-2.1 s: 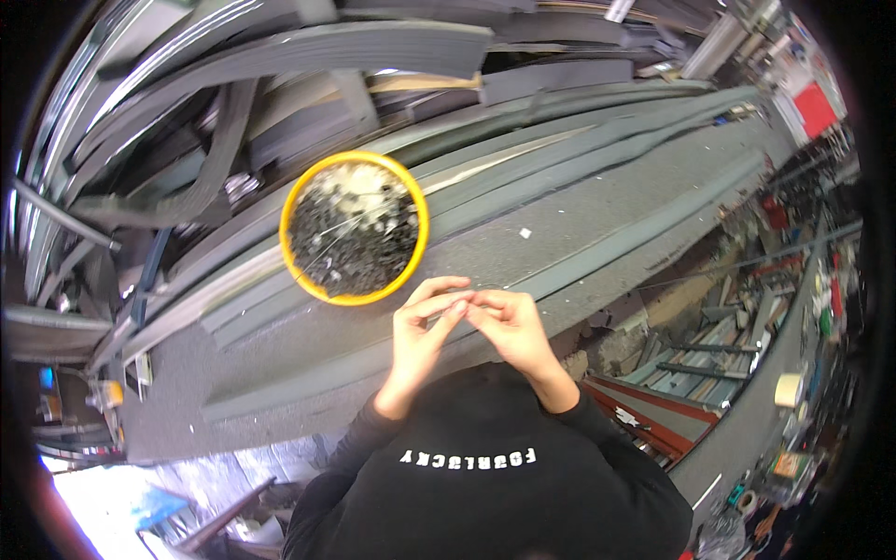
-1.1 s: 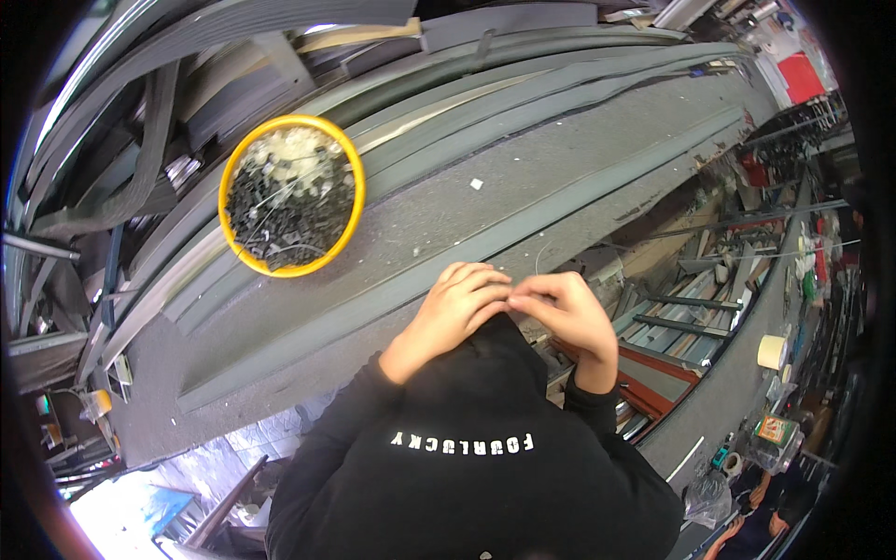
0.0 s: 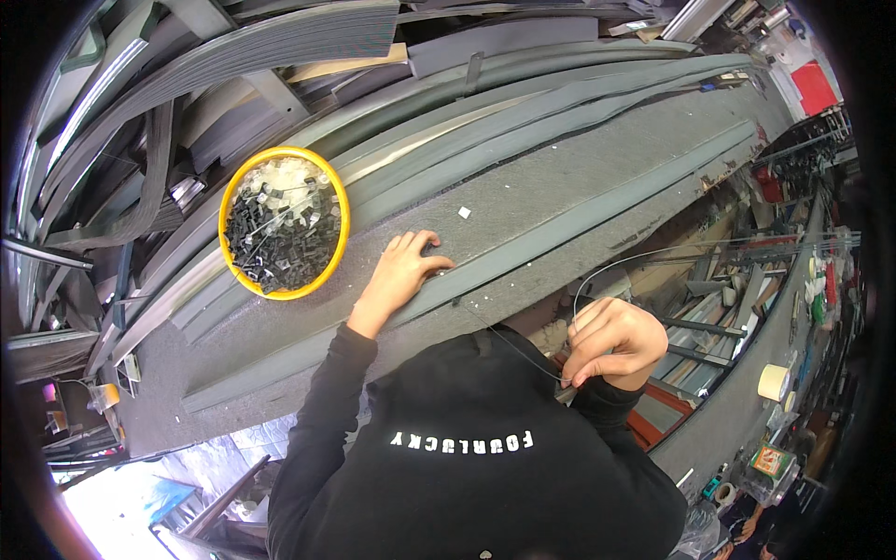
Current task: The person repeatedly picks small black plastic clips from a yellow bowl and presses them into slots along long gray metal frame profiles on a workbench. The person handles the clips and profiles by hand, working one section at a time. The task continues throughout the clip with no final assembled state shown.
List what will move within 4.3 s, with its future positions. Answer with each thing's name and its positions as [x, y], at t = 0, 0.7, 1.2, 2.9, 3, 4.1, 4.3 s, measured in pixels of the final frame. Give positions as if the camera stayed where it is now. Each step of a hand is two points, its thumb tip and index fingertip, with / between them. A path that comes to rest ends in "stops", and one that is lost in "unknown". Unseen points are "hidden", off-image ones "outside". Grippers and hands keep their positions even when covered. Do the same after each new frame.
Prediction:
long gray profile strip: [490, 266] [485, 267] [544, 240] [485, 273] [488, 272] [473, 285] [476, 282]
thin metal wire: [577, 297] [662, 408] [552, 352] [464, 305] [465, 304] [479, 327] [470, 313]
left hand: [437, 272]/[451, 262] [463, 315]/[475, 293] [467, 323]/[465, 323] [443, 309]/[439, 295] [445, 310]/[442, 294] [425, 283]/[418, 282] [426, 277]/[418, 278]
right hand: [579, 387]/[573, 380] [758, 452]/[748, 458] [699, 381]/[698, 371] [460, 303]/[460, 302] [461, 304]/[461, 303] [493, 341]/[497, 342] [474, 309]/[472, 308]

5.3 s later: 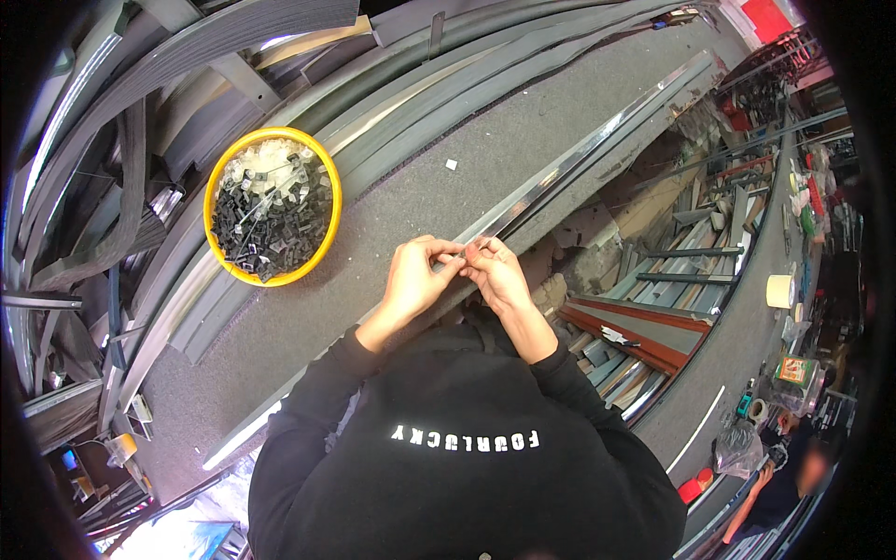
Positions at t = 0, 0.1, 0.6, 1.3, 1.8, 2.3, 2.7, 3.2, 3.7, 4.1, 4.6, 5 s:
long gray profile strip: [493, 224] [493, 225] [489, 228] [488, 230] [466, 232] [479, 202] [487, 188] [509, 201] [522, 185] [468, 205] [473, 245] [496, 219]
left hand: [460, 262]/[458, 248] [460, 263]/[459, 250] [463, 259]/[455, 252] [461, 269]/[460, 252] [408, 327]/[377, 272] [451, 241]/[433, 220] [430, 247]/[413, 222] [398, 303]/[377, 276] [512, 194]/[498, 157] [380, 269]/[349, 249] [386, 328]/[355, 311] [329, 366]/[300, 351]
right hand: [467, 242]/[468, 242] [469, 241]/[471, 241] [475, 247]/[469, 247] [467, 242]/[470, 245] [473, 280]/[482, 275] [504, 294]/[516, 290] [584, 167]/[580, 165] [625, 100]/[627, 109] [644, 84]/[655, 91] [554, 130]/[562, 118] [396, 147]/[393, 140] [258, 251]/[250, 248]

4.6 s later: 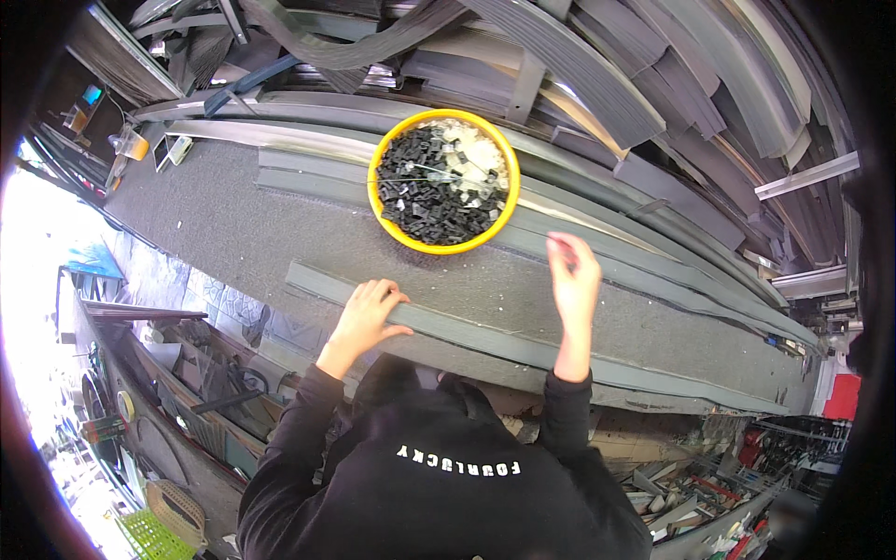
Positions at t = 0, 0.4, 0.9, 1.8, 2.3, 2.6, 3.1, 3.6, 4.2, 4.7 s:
long gray profile strip: [504, 346] [531, 348] [544, 343] [548, 341] [533, 331] [528, 337] stops
thin metal wire: hidden hidden hidden hidden hidden hidden [644, 423] [617, 462] [545, 406] [477, 327]
left hand: [406, 333]/[403, 300] [340, 306]/[336, 274] [346, 249]/[339, 262] [317, 238]/[314, 247] [315, 238]/[317, 244] [390, 285]/[393, 290] [470, 356]/[468, 361] [511, 454]/[518, 457] [296, 265]/[293, 287] [387, 280]/[380, 290]
right hand: [554, 248]/[556, 240] [401, 190]/[399, 181] [354, 284]/[351, 279] [308, 288]/[314, 278] [577, 412]/[580, 414] [620, 415]/[619, 418] [614, 429]/[616, 427] [557, 472]/[554, 470] [633, 435]/[622, 431] [386, 289]/[390, 270]

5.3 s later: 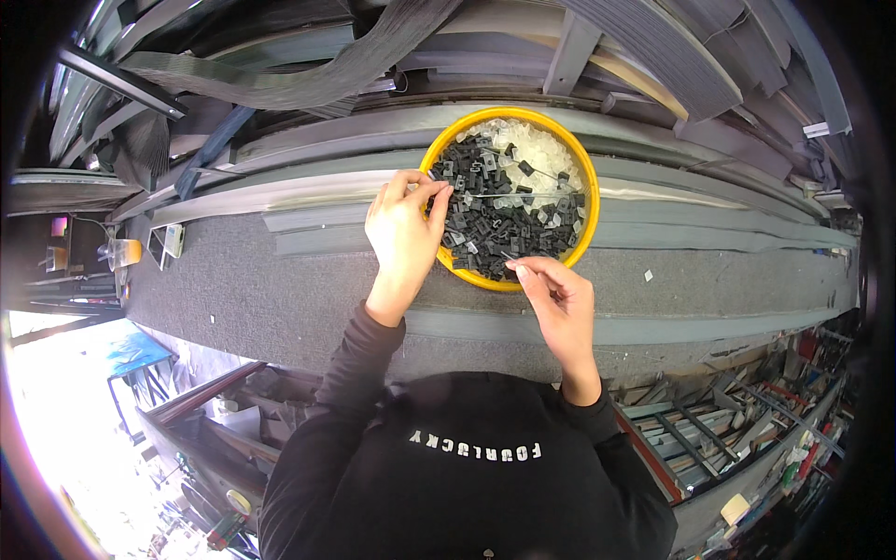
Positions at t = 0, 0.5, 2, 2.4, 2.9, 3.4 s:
thin metal wire: [616, 283] [601, 309] [506, 376] [507, 355] [497, 364] [496, 360]
small black plastic clip: hidden [486, 279] [416, 369] [444, 346] [435, 355] [433, 353]
small black plastic clip: [442, 178] [469, 262] [408, 350] hidden hidden hidden
left hand: [445, 193]/[440, 187] [445, 258]/[469, 255] [406, 354]/[404, 346] [411, 349]/[409, 347] stops
right hand: [518, 274]/[511, 267] [486, 294]/[488, 289] [412, 358]/[406, 349] [423, 347]/[427, 346] [420, 356]/[424, 352] [416, 354]/[420, 349]

